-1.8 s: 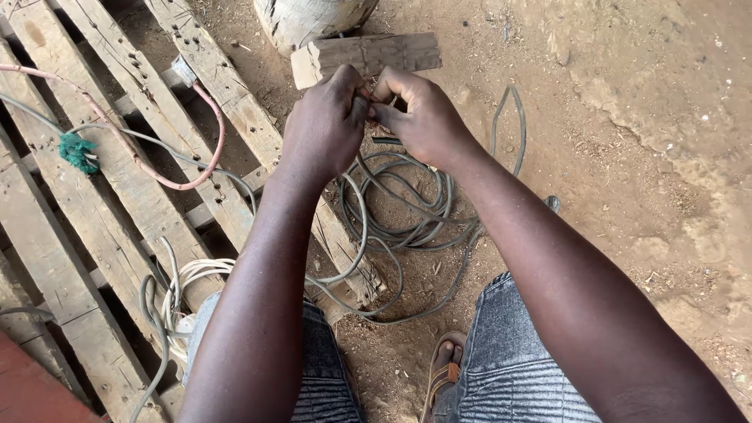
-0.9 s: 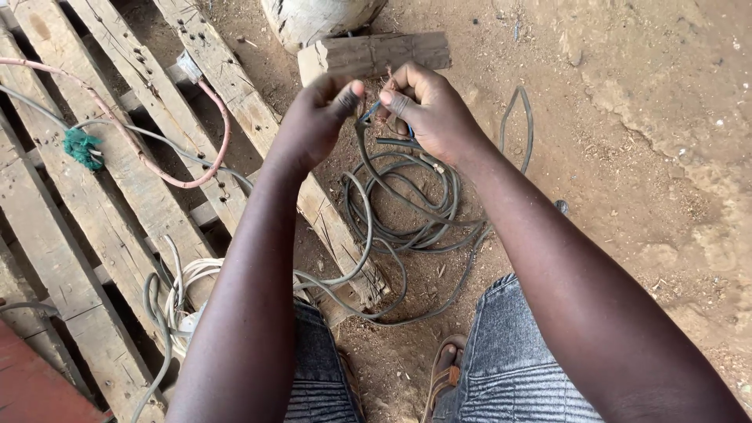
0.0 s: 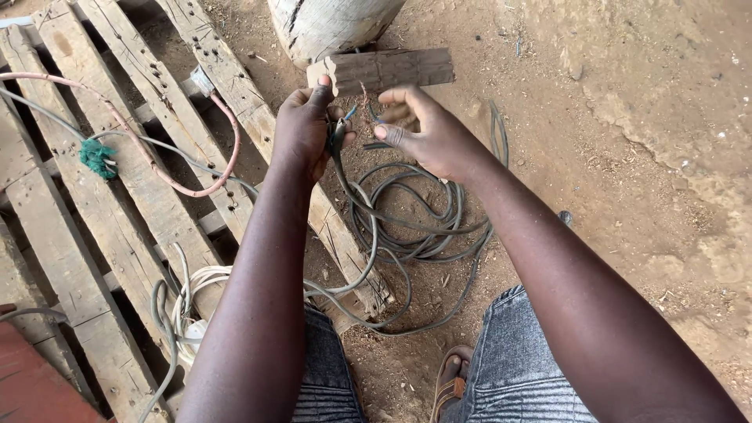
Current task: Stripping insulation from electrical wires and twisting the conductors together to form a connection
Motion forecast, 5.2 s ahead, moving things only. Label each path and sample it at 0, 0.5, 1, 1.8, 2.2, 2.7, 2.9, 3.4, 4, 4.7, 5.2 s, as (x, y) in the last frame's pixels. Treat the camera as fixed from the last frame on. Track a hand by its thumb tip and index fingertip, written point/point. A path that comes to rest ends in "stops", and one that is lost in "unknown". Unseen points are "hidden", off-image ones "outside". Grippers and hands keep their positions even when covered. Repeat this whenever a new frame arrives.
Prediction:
dark grey cable with stripped wire ends: (342, 176) (339, 162) (362, 158) (373, 150) (369, 145) (365, 156) (371, 157) (378, 161) (371, 169) (400, 150) (390, 155)
dark grey cable with stripped wire ends: (381, 146) (423, 130) (442, 99) (413, 120) (404, 124) (395, 138) (383, 126) (391, 132) (391, 134) (405, 129) (403, 142)
left hand: (324, 74)/(329, 96) (317, 60)/(308, 76) (371, 94)/(349, 82) (362, 82)/(360, 94) (350, 85)/(358, 90) (358, 86)/(352, 92) (369, 97)/(362, 101) (385, 105)/(368, 106) (349, 86)/(342, 98) (389, 92)/(371, 74) (378, 86)/(380, 101)
right hand: (379, 136)/(378, 108) (396, 103)/(409, 93) (452, 48)/(454, 61) (408, 80)/(409, 90) (416, 83)/(402, 87) (386, 126)/(382, 110) (389, 118)/(384, 106) (381, 107)/(383, 109) (363, 136)/(360, 141) (398, 95)/(397, 103) (397, 92)/(394, 97)

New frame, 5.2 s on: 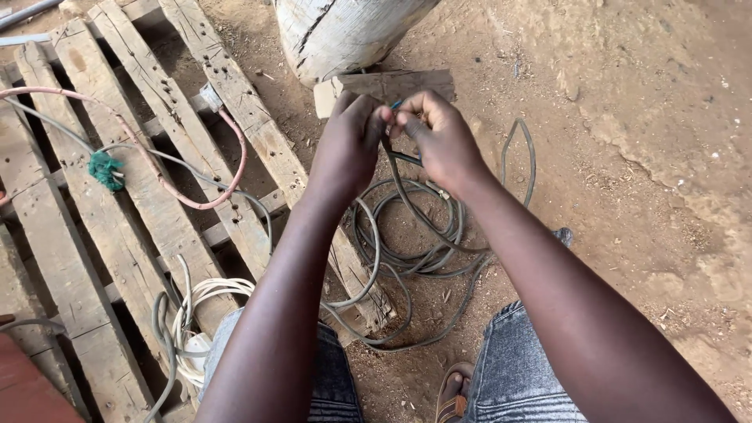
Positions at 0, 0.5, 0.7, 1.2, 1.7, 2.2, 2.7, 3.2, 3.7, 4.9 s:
dark grey cable with stripped wire ends: (395, 172) (399, 180) (394, 178) (387, 180) (368, 184) (371, 192) (386, 200) (400, 205) (394, 200) (401, 208)
dark grey cable with stripped wire ends: (408, 159) (405, 166) (404, 162) (412, 182) (417, 169) (422, 175) (425, 176) (422, 159) (404, 146) (399, 138)
left hand: (384, 106)/(385, 120) (367, 113)/(375, 122) (346, 110)/(353, 115) (372, 130)/(375, 134) (367, 131)/(364, 135) (372, 145)/(372, 145) (392, 158)/(393, 157) (405, 157)/(403, 156) (384, 120)/(387, 133) (391, 118)/(393, 121)
right hand: (402, 112)/(399, 117) (387, 125)/(385, 121) (382, 146)/(383, 134) (387, 143)/(402, 140) (403, 148)/(403, 142) (407, 154)/(403, 147) (414, 152)/(409, 153) (420, 129)/(412, 129) (410, 114)/(407, 113) (405, 114)/(407, 114)

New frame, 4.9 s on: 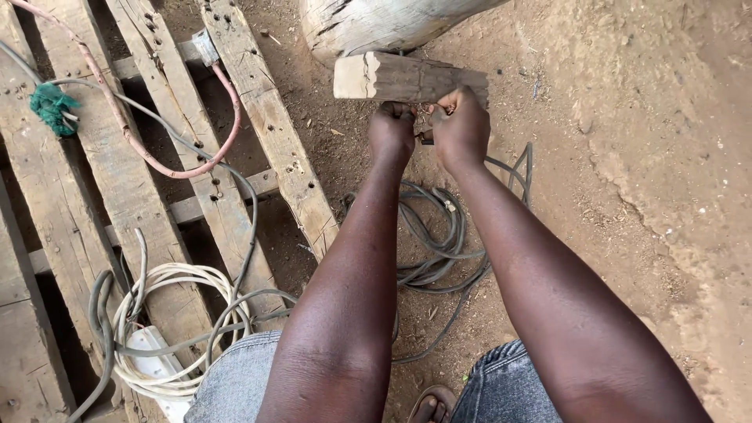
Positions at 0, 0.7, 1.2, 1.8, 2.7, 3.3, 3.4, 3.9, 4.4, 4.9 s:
dark grey cable with stripped wire ends: (407, 211) (412, 211) (411, 220) (410, 208) (423, 212) (405, 216) (404, 217) (397, 129) (394, 148) (394, 148)
dark grey cable with stripped wire ends: (423, 135) (486, 168) (432, 132) (494, 159) (491, 163) (418, 141) (425, 140) (444, 145) (447, 146) (439, 154)
left hand: (414, 111)/(415, 115) (412, 122)/(417, 120) (423, 121)/(421, 124) (413, 113)/(419, 125) (427, 114)/(410, 120) (423, 109)/(405, 115) (423, 108)/(403, 117) (374, 120)/(384, 140) (416, 133)/(420, 140) (423, 145)/(425, 145)
right hand: (435, 109)/(438, 109) (427, 134)/(419, 132) (438, 115)/(442, 114) (432, 130)/(429, 123) (430, 123)/(428, 116) (428, 130)/(427, 114) (432, 130)/(432, 116) (451, 127)/(461, 116) (448, 120)/(452, 116) (440, 141)/(436, 137)

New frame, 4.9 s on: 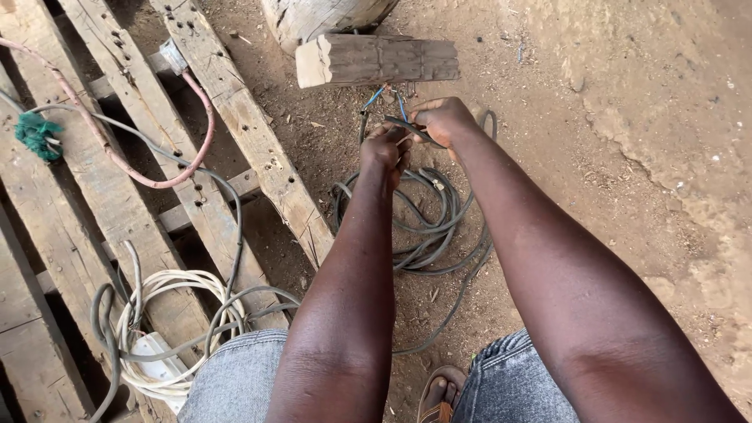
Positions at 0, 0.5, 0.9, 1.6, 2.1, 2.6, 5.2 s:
dark grey cable with stripped wire ends: (417, 132) (417, 131) (414, 127) (427, 130) (432, 119) (418, 121) (425, 136)
left hand: (402, 125)/(404, 124) (403, 126)/(405, 124) (408, 129)/(409, 132) (405, 123)/(408, 126) (403, 109)/(405, 107) (399, 119)/(402, 103) (386, 119)/(392, 123)
right hand: (414, 118)/(410, 114) (411, 123)/(407, 120) (415, 122)/(410, 117) (422, 122)/(421, 119) (422, 98)/(427, 90) (419, 101)/(416, 95) (419, 127)/(415, 124)

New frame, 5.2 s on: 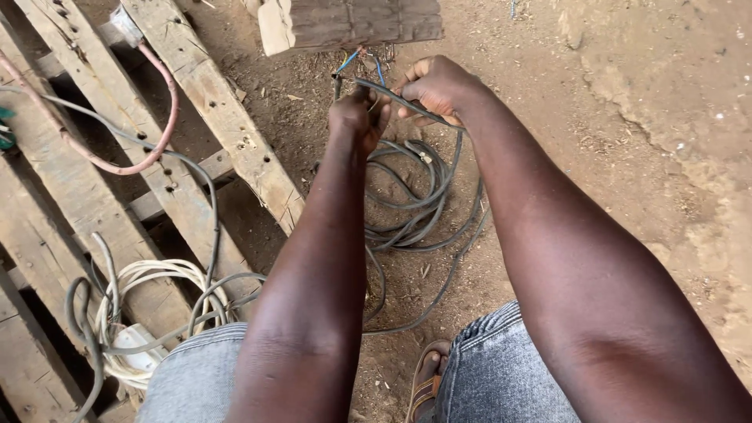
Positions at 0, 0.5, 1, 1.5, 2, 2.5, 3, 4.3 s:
dark grey cable with stripped wire ends: (337, 89) (333, 75) (364, 85) (367, 77) (366, 79) (372, 85) (368, 89) (362, 86)
dark grey cable with stripped wire ends: (409, 106) (402, 95) (404, 94) (416, 96) (410, 95) (418, 97) (428, 129) (422, 133)
left hand: (367, 89)/(374, 92) (364, 92)/(355, 67) (387, 94)/(400, 100) (401, 81)/(403, 79) (398, 87)/(400, 85) (412, 100)/(418, 92) (413, 95)/(410, 90) (406, 86)/(403, 94)
right hand: (401, 96)/(397, 92) (406, 88)/(400, 81) (399, 85)/(399, 74) (407, 78)/(400, 59) (397, 82)/(397, 73) (401, 78)/(396, 68) (409, 79)/(408, 78) (402, 82)/(405, 86)

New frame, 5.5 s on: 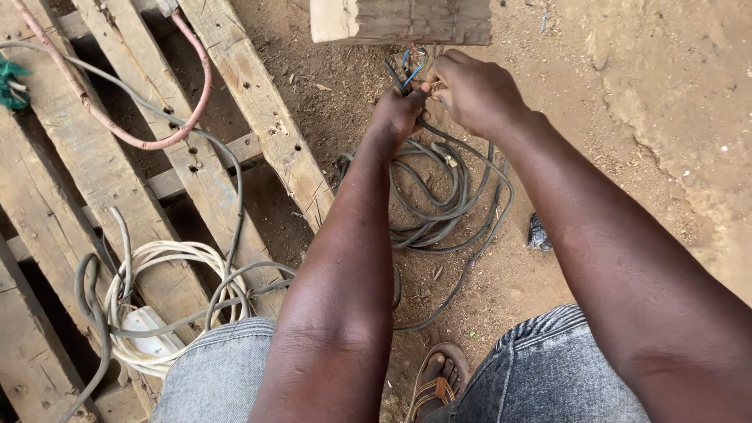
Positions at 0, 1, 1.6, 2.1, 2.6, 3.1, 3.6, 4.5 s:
dark grey cable with stripped wire ends: (398, 82) (400, 83) (394, 83) (395, 84) (402, 86) (386, 71) (388, 66) (397, 59)
dark grey cable with stripped wire ends: (447, 136) (451, 124) (450, 126) (452, 129) (452, 127) (440, 119) (436, 123) (442, 114)
left hand: (427, 85)/(428, 94) (433, 93)/(431, 88) (427, 87)/(427, 90) (426, 82)/(431, 98) (436, 95)/(435, 99) (409, 81)/(414, 87) (410, 76)/(411, 60) (421, 66)/(427, 67)
right hand: (437, 96)/(435, 85) (454, 54)/(452, 83) (441, 81)/(436, 68) (438, 91)/(440, 95) (439, 67)/(439, 85) (451, 64)/(446, 85) (455, 73)/(453, 75) (435, 60)/(432, 59)

